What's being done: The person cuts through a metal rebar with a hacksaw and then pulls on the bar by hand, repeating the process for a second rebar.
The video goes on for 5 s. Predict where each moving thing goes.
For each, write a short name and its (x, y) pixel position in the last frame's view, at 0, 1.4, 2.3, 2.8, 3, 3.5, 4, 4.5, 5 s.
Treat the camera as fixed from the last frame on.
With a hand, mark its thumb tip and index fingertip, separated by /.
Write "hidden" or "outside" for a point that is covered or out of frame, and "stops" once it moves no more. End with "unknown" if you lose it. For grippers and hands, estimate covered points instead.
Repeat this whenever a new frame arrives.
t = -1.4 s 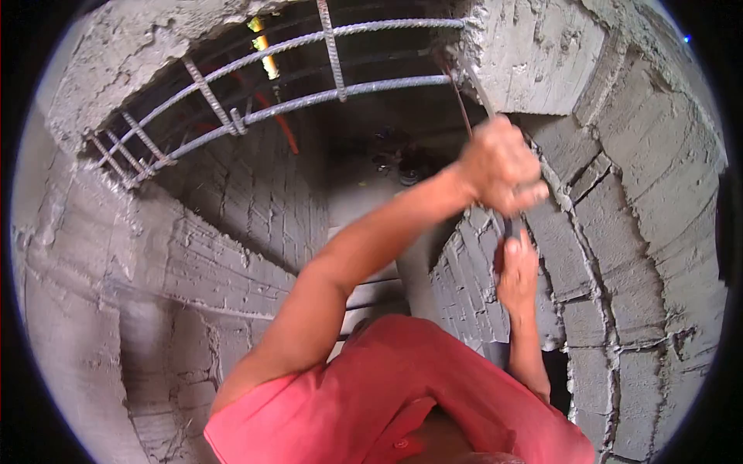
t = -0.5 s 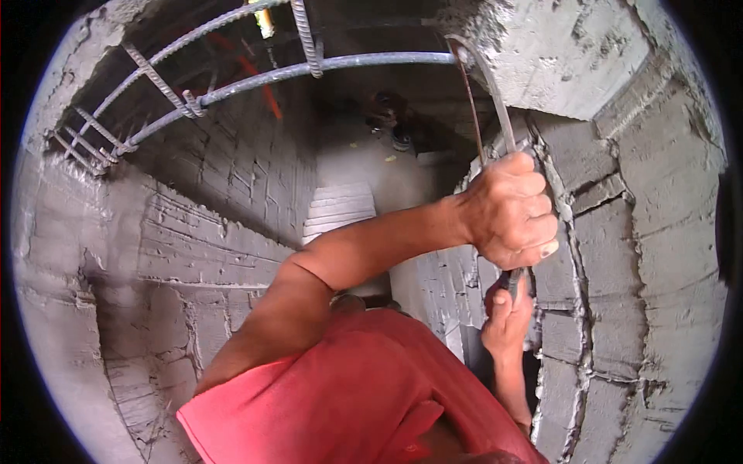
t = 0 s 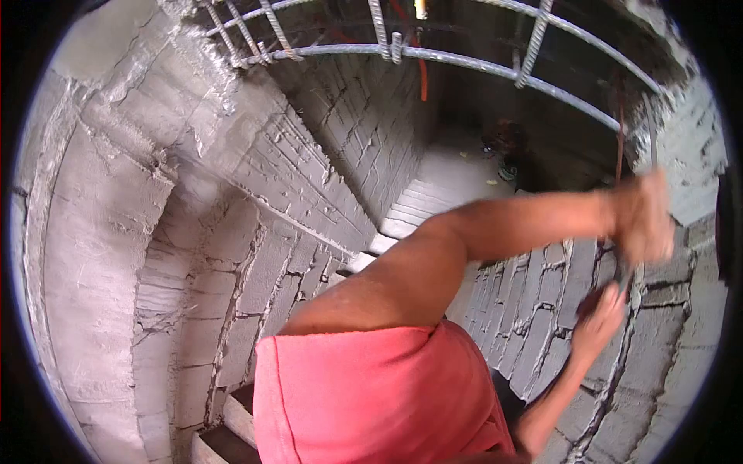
hacksaw with black handle: (639, 191) (631, 229) (632, 205) (637, 164) (629, 214) (638, 183) (635, 145) (635, 192) (632, 204)
left hand: (655, 248)/(640, 233) (631, 309)/(623, 292) (633, 285)/(625, 268) (659, 224)/(645, 210) (633, 290)/(623, 277) (652, 250)/(643, 236) (658, 214)/(645, 203) (650, 265)/(638, 250) (655, 279)/(635, 260)
right hand: (599, 298)/(619, 283) (584, 334)/(584, 322) (591, 309)/(602, 293) (615, 262)/(616, 259) (587, 325)/(587, 314) (614, 281)/(606, 284) (615, 244)/(607, 253) (606, 294)/(610, 286) (598, 305)/(590, 309)

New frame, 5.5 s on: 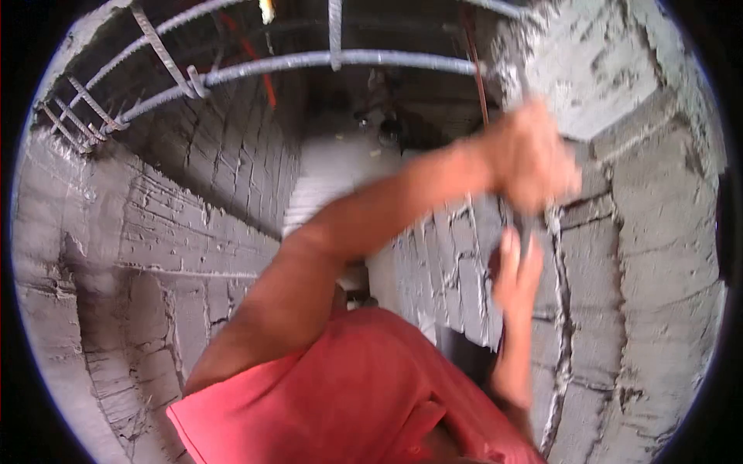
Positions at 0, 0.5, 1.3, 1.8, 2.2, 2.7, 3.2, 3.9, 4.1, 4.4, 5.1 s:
hacksaw with black handle: (513, 122) (511, 98) (506, 111) (506, 172) (506, 167) (508, 127) (512, 99) (510, 109) (511, 131) (512, 100) (505, 110)
left hand: (566, 188)/(537, 174) (567, 142)/(540, 132) (567, 145)/(541, 139) (558, 233)/(536, 221) (565, 230)/(537, 222) (560, 193)/(539, 187) (570, 136)/(547, 128) (563, 168)/(535, 160) (562, 193)/(538, 183) (559, 128)/(542, 122) (552, 174)/(526, 164)
right hand: (505, 232)/(502, 234) (506, 202)/(500, 211) (503, 203)/(499, 212) (501, 275)/(497, 275) (505, 274)/(500, 274) (504, 240)/(501, 245) (502, 194)/(500, 207) (503, 217)/(502, 222) (498, 245)/(499, 250) (506, 188)/(510, 206) (494, 217)/(493, 222)

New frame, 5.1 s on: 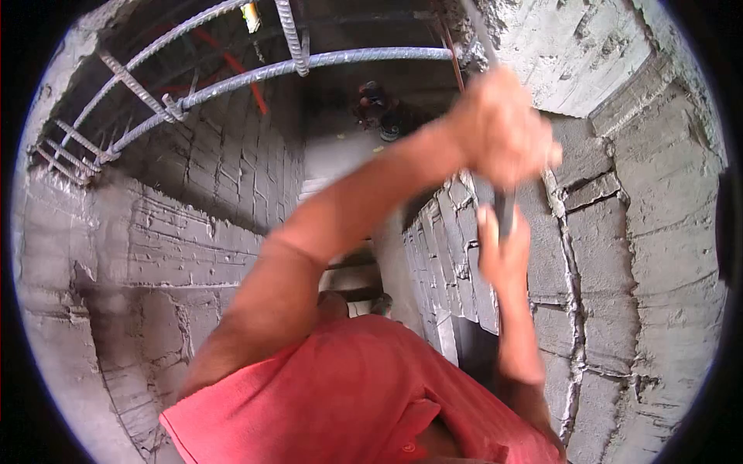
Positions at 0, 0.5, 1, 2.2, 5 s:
hacksaw with black handle: (485, 93) (484, 78) (499, 101) (504, 127) (487, 116)
left hand: (542, 156)/(512, 149) (550, 117)/(524, 111) (545, 124)/(521, 116) outside outside
right hand: (486, 208)/(486, 213) (489, 185)/(489, 194) (482, 188)/(489, 192) (512, 203)/(513, 180) (478, 194)/(482, 190)

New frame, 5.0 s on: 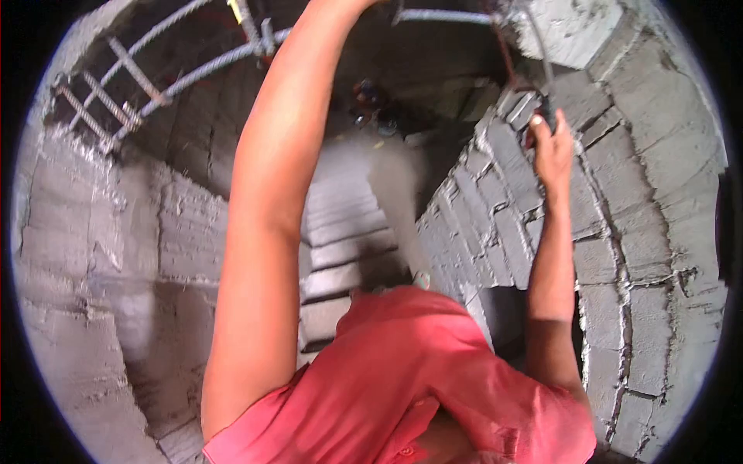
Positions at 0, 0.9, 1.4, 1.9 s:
hacksaw with black handle: (531, 58) (539, 41) (543, 102) (539, 78)
right hand: (536, 113)/(535, 114) (563, 96)/(565, 70) (569, 199)/(575, 165) (562, 163)/(567, 130)

